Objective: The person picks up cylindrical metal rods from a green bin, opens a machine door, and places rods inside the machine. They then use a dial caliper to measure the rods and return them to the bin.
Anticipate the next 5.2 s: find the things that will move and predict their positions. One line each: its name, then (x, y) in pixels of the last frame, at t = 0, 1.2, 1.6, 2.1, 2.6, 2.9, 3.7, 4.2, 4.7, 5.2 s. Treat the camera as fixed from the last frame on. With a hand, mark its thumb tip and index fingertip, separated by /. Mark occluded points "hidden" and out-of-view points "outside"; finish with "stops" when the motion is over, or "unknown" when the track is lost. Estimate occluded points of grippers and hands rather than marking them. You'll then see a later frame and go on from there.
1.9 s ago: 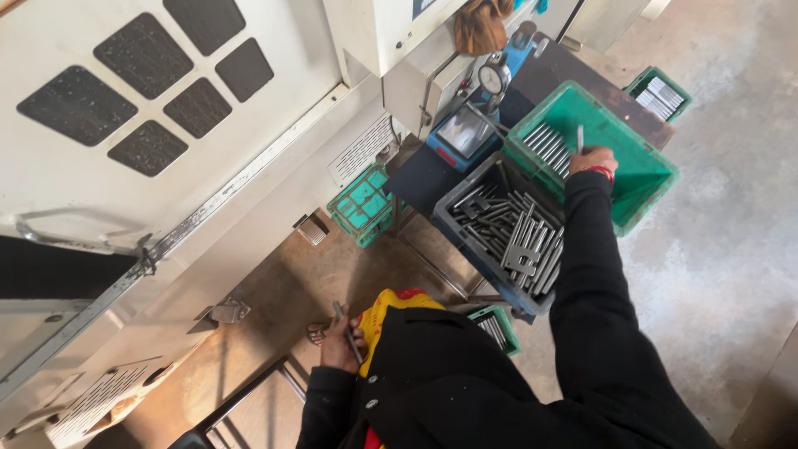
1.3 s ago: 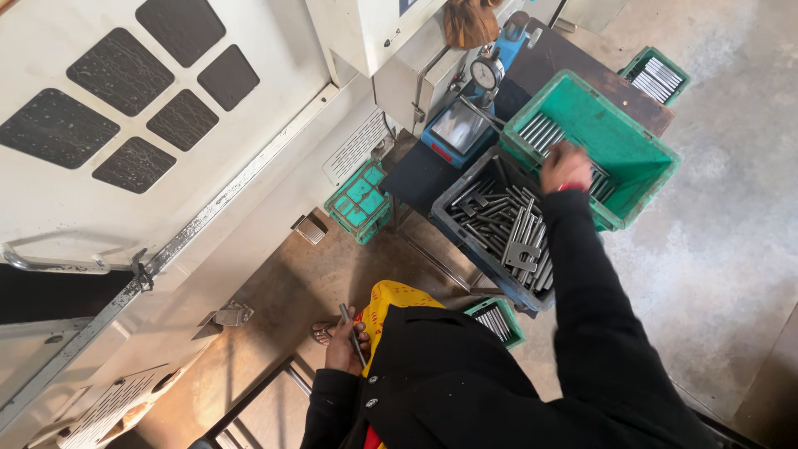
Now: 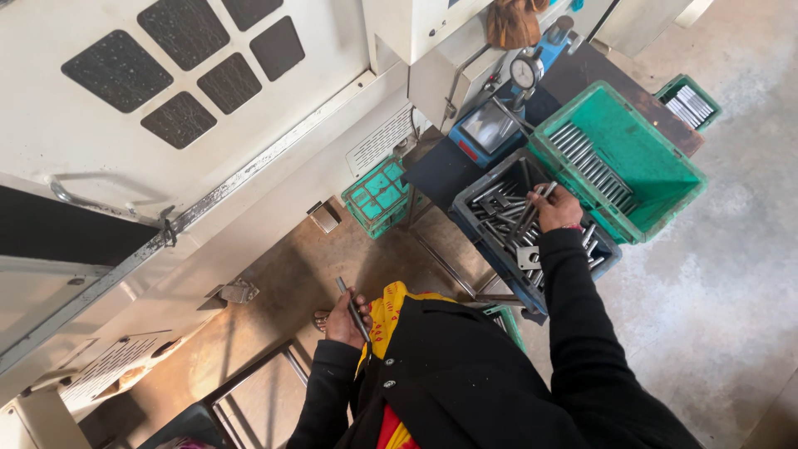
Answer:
right sliding machine door: (187, 81) (187, 81) (187, 81) (187, 81) (187, 81) (187, 81) (187, 81) (187, 81) (187, 81) (119, 75)
left sliding machine door: (37, 293) (37, 293) (37, 293) (37, 293) (37, 293) (37, 293) (37, 293) (37, 293) (37, 293) outside
steel rod blank: (354, 309) (353, 298) (331, 282) (293, 291) (283, 281) (248, 283) (285, 287) (279, 303) outside outside
steel rod blank: (532, 210) (476, 192) (336, 282) (299, 283) (287, 273) (251, 275) (290, 280) (287, 291) (177, 184) (80, 187)
steel rod blank: hidden hidden hidden (315, 289) (383, 248) (496, 190) hidden hidden hidden hidden
left hand: (346, 292)/(353, 291) (355, 279)/(363, 277) (335, 273)/(354, 267) (294, 276)/(299, 260) (266, 270)/(275, 253) (223, 270)/(229, 261) (282, 272)/(289, 264) (284, 294)/(280, 277) outside outside
right hand: (533, 195)/(538, 189) (470, 193)/(467, 187) (357, 326)/(339, 328) (331, 302)/(324, 275) (393, 255)/(382, 250) (505, 208)/(507, 197) (375, 252)/(369, 245) (305, 307)/(297, 304) (154, 188)/(158, 191) (57, 195)/(71, 195)

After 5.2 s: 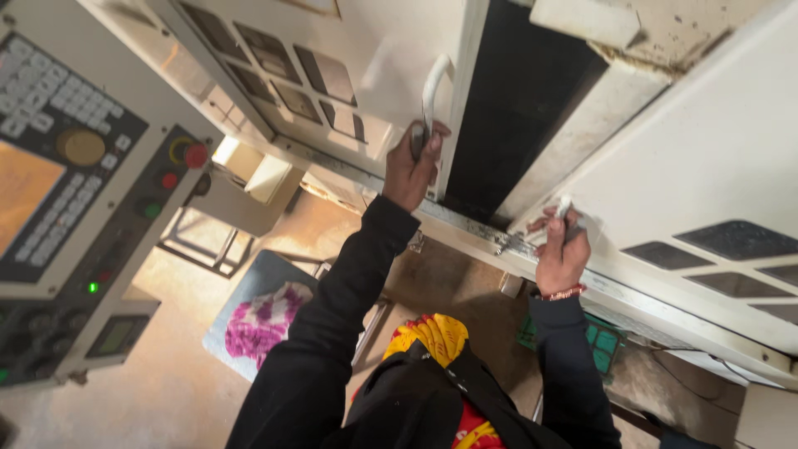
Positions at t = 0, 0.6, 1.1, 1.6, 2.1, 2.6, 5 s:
right sliding machine door: (704, 206) (676, 211) (693, 220) (699, 223) (703, 223) (702, 224) hidden
left sliding machine door: (330, 75) (317, 73) (289, 69) (290, 80) (285, 85) (284, 86) outside
steel rod blank: (418, 140) (401, 135) (376, 127) (360, 123) (362, 122) (361, 123) hidden
steel rod blank: (570, 224) (556, 235) (552, 235) (560, 230) (561, 228) (562, 230) hidden
left hand: (438, 135)/(445, 135) (420, 132)/(430, 124) (395, 117)/(404, 121) (378, 109)/(385, 114) (377, 108)/(384, 115) (378, 109)/(384, 115) (337, 118)/(339, 107)
right hand: (558, 216)/(550, 210) (554, 218)/(545, 216) (560, 219)/(544, 224) (562, 214)/(541, 230) (562, 213)/(540, 230) (561, 214)/(541, 228) (621, 277)/(625, 279)

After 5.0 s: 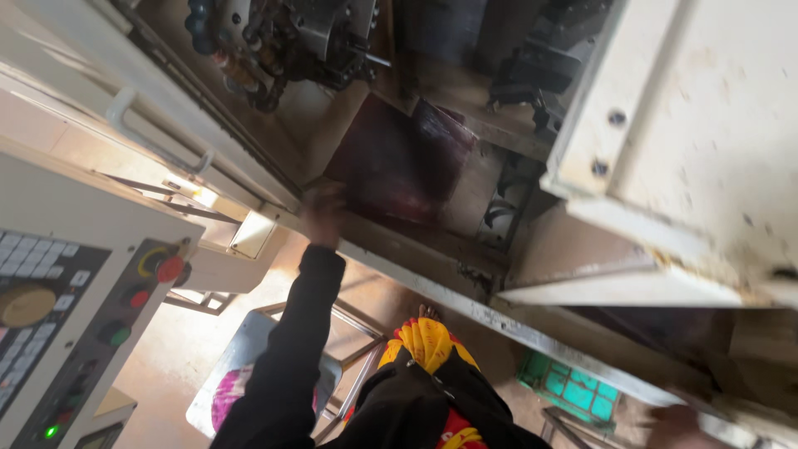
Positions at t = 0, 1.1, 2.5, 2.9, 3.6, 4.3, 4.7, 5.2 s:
steel rod blank: hidden (363, 222) (355, 215) (360, 217) (348, 213) (481, 315) (717, 386) (711, 396)
steel rod blank: hidden (408, 151) (383, 67) (385, 63) (371, 56) stops
machined steel rod: (372, 57) hidden (359, 52) (360, 48) hidden hidden (699, 290) outside
left hand: (330, 193)/(331, 181) (363, 229)/(374, 214) (354, 229)/(366, 210) (359, 228)/(367, 211) (351, 220)/(359, 200) (496, 332)/(486, 310) (721, 291)/(731, 300) outside
right hand: (635, 366)/(640, 369) (447, 144)/(440, 132) (376, 37)/(408, 44) (372, 33)/(407, 39) (393, 52)/(378, 57) (493, 334)/(493, 313) (705, 377)/(708, 366) (695, 381)/(701, 373)

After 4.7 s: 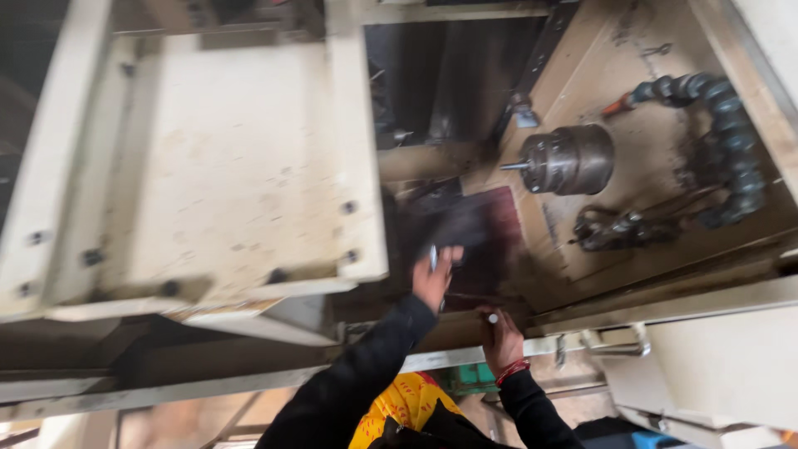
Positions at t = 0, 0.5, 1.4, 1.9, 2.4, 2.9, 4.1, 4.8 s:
steel rod blank: (491, 324) (502, 331) (506, 125) (510, 167) stops
machined steel rod: (433, 261) (512, 202) (246, 380) (246, 379) (248, 381) (245, 382) stops
machined steel rod: (514, 166) (514, 166) (248, 380) stops
left hand: (447, 252)/(460, 254) (494, 153)/(509, 162) (252, 382)/(241, 363) (252, 381)/(243, 365) (251, 383)/(244, 368) (250, 383)/(242, 366) (248, 380)/(239, 367) (248, 381)/(235, 370)
right hand: (484, 321)/(482, 311) (489, 326)/(490, 317) (505, 144)/(487, 106) (519, 183)/(494, 168) (528, 175)/(502, 164) (527, 173)/(501, 164) (411, 124)/(406, 126) (392, 132)/(389, 121)

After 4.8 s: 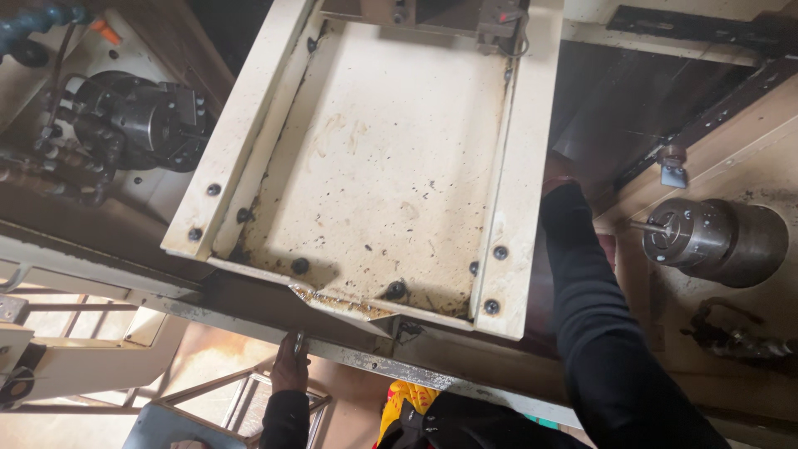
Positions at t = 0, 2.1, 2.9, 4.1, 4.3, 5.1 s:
right sliding machine door: hidden hidden (620, 343) (566, 354) stops
machined steel rod: (299, 344) outside (217, 345) outside outside outside
machined steel rod: (302, 344) outside (226, 342) outside outside outside
left hand: (305, 342)/(298, 327) outside (231, 366)/(245, 340) outside outside outside
right hand: (515, 151)/(515, 138) (624, 375)/(616, 370) (459, 370)/(453, 367) outside outside outside

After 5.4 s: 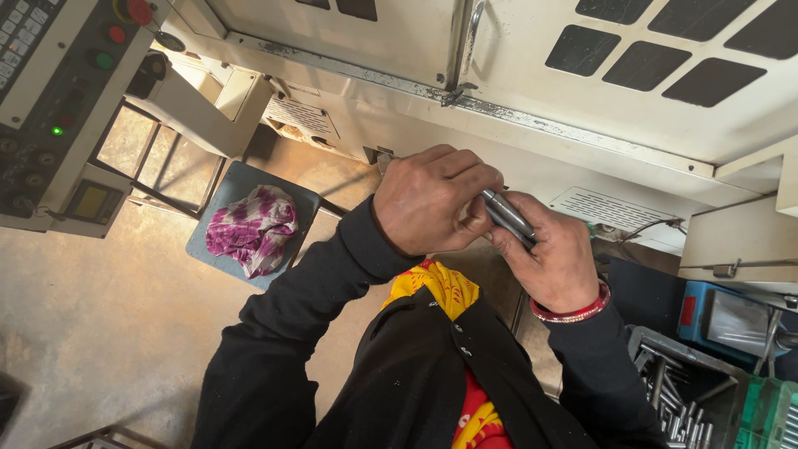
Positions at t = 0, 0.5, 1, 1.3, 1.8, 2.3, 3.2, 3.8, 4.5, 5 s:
machined steel rod: (501, 221) (498, 218) (504, 221) (502, 217) (493, 207) (486, 172) (467, 46) (476, 63) (456, 70) (475, 86)
machined steel rod: (510, 216) (506, 211) (510, 218) (509, 215) (499, 206) (523, 171) (494, 67) (505, 75) hidden hidden
left hand: (480, 204)/(490, 184) (479, 205)/(491, 182) (485, 213)/(491, 195) (487, 212)/(490, 195) (472, 157)/(473, 160) (467, 174)/(478, 149) (482, 67)/(483, 45) (484, 48)/(491, 57) (455, 74)/(456, 42) (446, 38)/(450, 32)
right hand: (493, 232)/(496, 197) (489, 230)/(494, 195) (497, 229)/(502, 196) (500, 225)/(508, 194) (484, 216)/(495, 185) (517, 198)/(504, 183) (479, 85)/(481, 92) (491, 95)/(485, 96) (474, 102)/(479, 57) (489, 104)/(495, 72)

